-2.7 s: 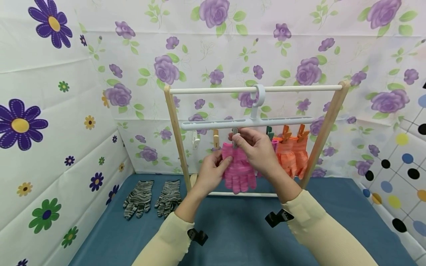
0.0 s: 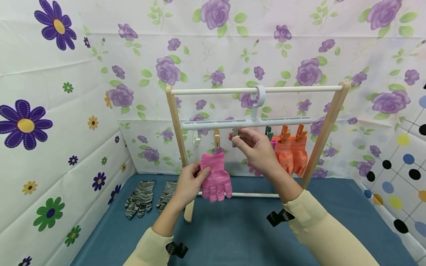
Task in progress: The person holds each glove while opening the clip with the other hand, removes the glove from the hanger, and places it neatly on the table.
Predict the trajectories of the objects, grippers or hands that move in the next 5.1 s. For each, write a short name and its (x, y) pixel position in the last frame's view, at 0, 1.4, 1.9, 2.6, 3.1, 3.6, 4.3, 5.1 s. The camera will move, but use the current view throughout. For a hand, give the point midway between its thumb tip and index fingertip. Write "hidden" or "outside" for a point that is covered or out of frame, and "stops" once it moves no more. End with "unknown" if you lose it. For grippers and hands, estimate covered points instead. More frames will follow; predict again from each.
pink knit glove: (216, 177) (161, 196) (146, 205) (133, 218) (128, 228) (127, 236) (126, 238) (123, 238)
left hand: (209, 165) (154, 184) (139, 191) (131, 203) (129, 211) (128, 219) (124, 221) (134, 204)
right hand: (230, 134) (231, 134) (234, 137) (242, 146) (248, 158) (254, 169) (263, 180) (278, 180)

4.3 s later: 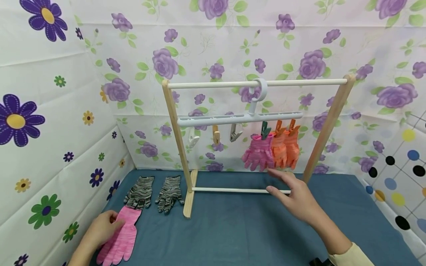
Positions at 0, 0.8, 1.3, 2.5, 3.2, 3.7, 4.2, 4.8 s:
pink knit glove: (258, 152) (258, 152) (258, 152) (258, 152) (258, 152) (260, 155) (260, 161) (263, 168)
left hand: (122, 218) (133, 200) (161, 188) (217, 168) (243, 152) (255, 148) (255, 152) (256, 154)
right hand: (264, 177) (279, 177) (283, 172) (277, 150) (267, 136) (263, 133) (262, 130) (262, 129)

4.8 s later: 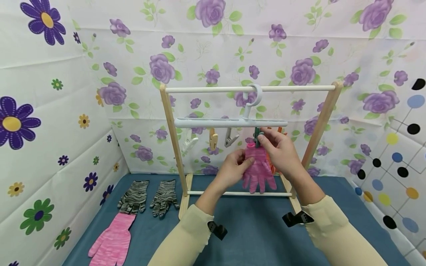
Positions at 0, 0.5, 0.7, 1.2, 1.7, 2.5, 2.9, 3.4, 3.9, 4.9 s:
pink knit glove: (258, 169) (259, 171) (260, 171) (262, 172) (263, 172) (259, 174) (253, 177) (246, 180) (238, 183) (226, 185)
pale blue clip hanger: (241, 123) (241, 123) (243, 122) (253, 123) (254, 123) (256, 123) (256, 122) (254, 121) stops
green clip: (258, 137) (259, 137) (261, 136) (268, 134) (270, 134) (272, 135) (272, 134) (270, 133) (269, 133) (266, 135)
left hand: (251, 157) (252, 156) (253, 156) (257, 159) (258, 159) (254, 164) (248, 166) (240, 169) (232, 172) (219, 174)
right hand: (256, 132) (256, 133) (256, 134) (261, 134) (263, 134) (265, 135) stops

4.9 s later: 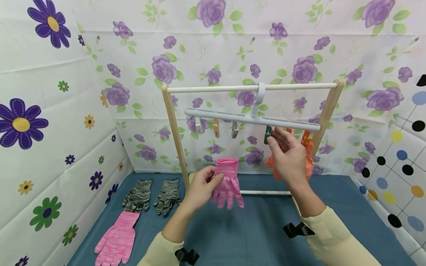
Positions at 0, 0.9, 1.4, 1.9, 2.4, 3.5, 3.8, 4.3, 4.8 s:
pink knit glove: (228, 183) (210, 184) (198, 189) (186, 195) (175, 202) (165, 229) (163, 232) stops
left hand: (221, 172) (203, 173) (193, 177) (182, 182) (172, 187) (164, 215) (163, 217) (159, 220) (159, 212)
right hand: (268, 132) (270, 140) (266, 150) (263, 162) (264, 169) (266, 179) (265, 183) (270, 184) (276, 181)

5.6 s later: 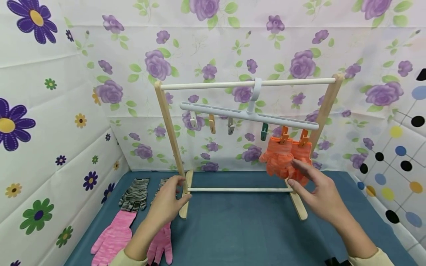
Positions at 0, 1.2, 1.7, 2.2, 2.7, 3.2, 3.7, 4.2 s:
orange knit glove: (278, 157) (278, 157) (278, 157) (281, 159) (281, 163) (281, 171) (281, 174) (280, 175)
left hand: (187, 186) (241, 163) (257, 153) (268, 147) (271, 152) (271, 156) (275, 157) (276, 158)
right hand: (286, 170) (290, 159) (289, 156) (288, 154) (286, 153) (286, 148) (282, 139) (280, 135)

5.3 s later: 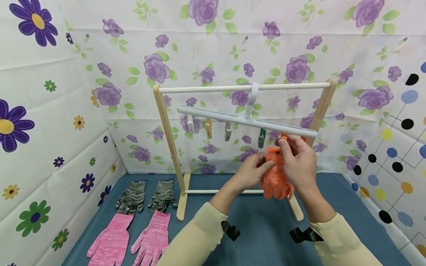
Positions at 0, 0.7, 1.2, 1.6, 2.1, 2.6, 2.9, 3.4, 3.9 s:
orange knit glove: (275, 174) (273, 176) (265, 181) (254, 186) (241, 190) (229, 194) (224, 196) (214, 198) (205, 202)
left hand: (271, 161) (267, 164) (258, 168) (249, 172) (236, 178) (224, 182) (218, 183) (209, 184) (200, 188)
right hand: (276, 136) (278, 136) (279, 136) (281, 135) (280, 135) (281, 137) (283, 139) (288, 144) (287, 153)

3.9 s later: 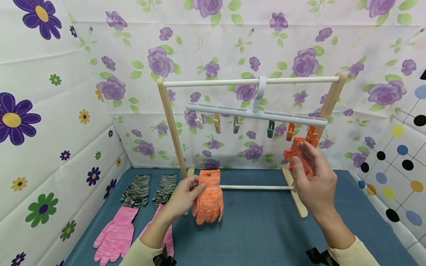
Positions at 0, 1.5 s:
orange knit glove: (209, 197) (200, 222)
left hand: (204, 183) (197, 202)
right hand: (293, 150) (272, 187)

